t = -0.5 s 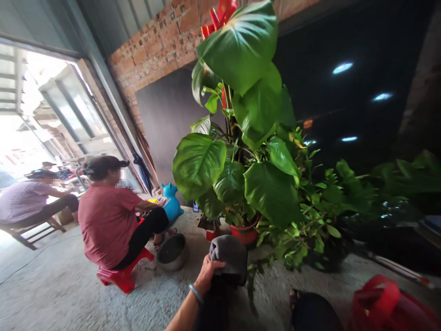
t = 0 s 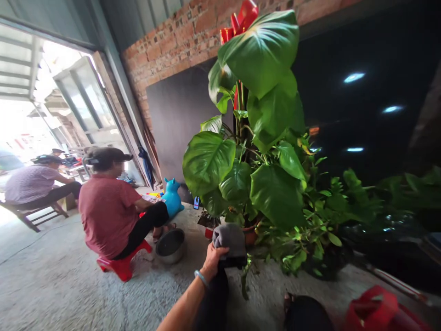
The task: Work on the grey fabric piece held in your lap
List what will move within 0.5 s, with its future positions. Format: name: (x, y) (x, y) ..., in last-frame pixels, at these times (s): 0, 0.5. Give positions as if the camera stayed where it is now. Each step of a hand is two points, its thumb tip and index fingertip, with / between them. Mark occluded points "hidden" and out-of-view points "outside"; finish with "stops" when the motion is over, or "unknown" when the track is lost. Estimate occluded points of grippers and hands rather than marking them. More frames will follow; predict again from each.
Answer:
grey cloth: (229, 239) (247, 238)
left hand: (229, 248)/(226, 243) (235, 237)/(235, 229)

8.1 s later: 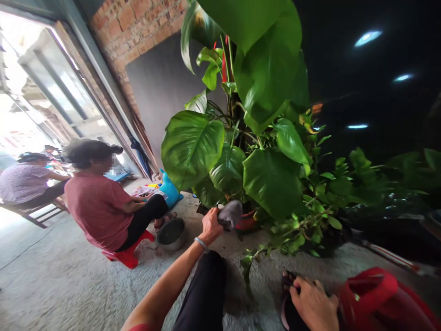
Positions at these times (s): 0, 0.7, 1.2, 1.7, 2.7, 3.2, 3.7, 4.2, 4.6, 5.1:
grey cloth: (231, 213) (236, 210) (239, 208) (233, 213) (222, 223) (230, 230) (261, 228) (258, 219) (273, 191) (254, 251)
left hand: (221, 225)/(224, 214) (213, 213)/(214, 207) (233, 215)/(232, 206) unknown

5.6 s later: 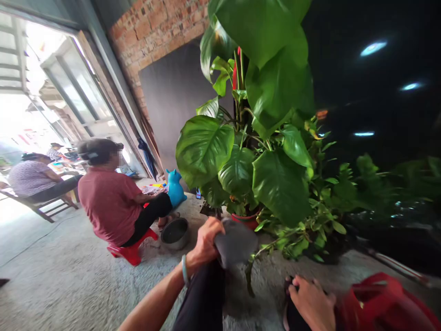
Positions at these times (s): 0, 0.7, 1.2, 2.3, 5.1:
grey cloth: (236, 243) (243, 201) (241, 211) hidden (237, 233)
left hand: (224, 234)/(223, 235) (232, 210)/(232, 205) (230, 217)/(231, 213) unknown
right hand: (296, 283)/(292, 286) (294, 281)/(291, 285) (295, 282)/(292, 285) (293, 281)/(290, 284) (252, 238)/(244, 224)

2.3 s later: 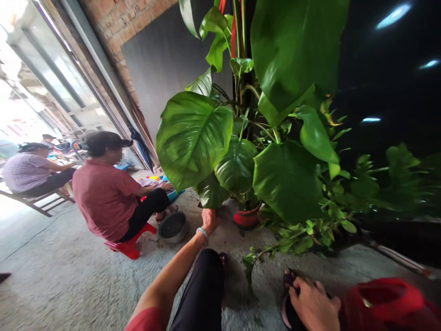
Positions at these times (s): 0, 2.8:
right hand: (296, 286)/(293, 288) (254, 253)/(244, 234)

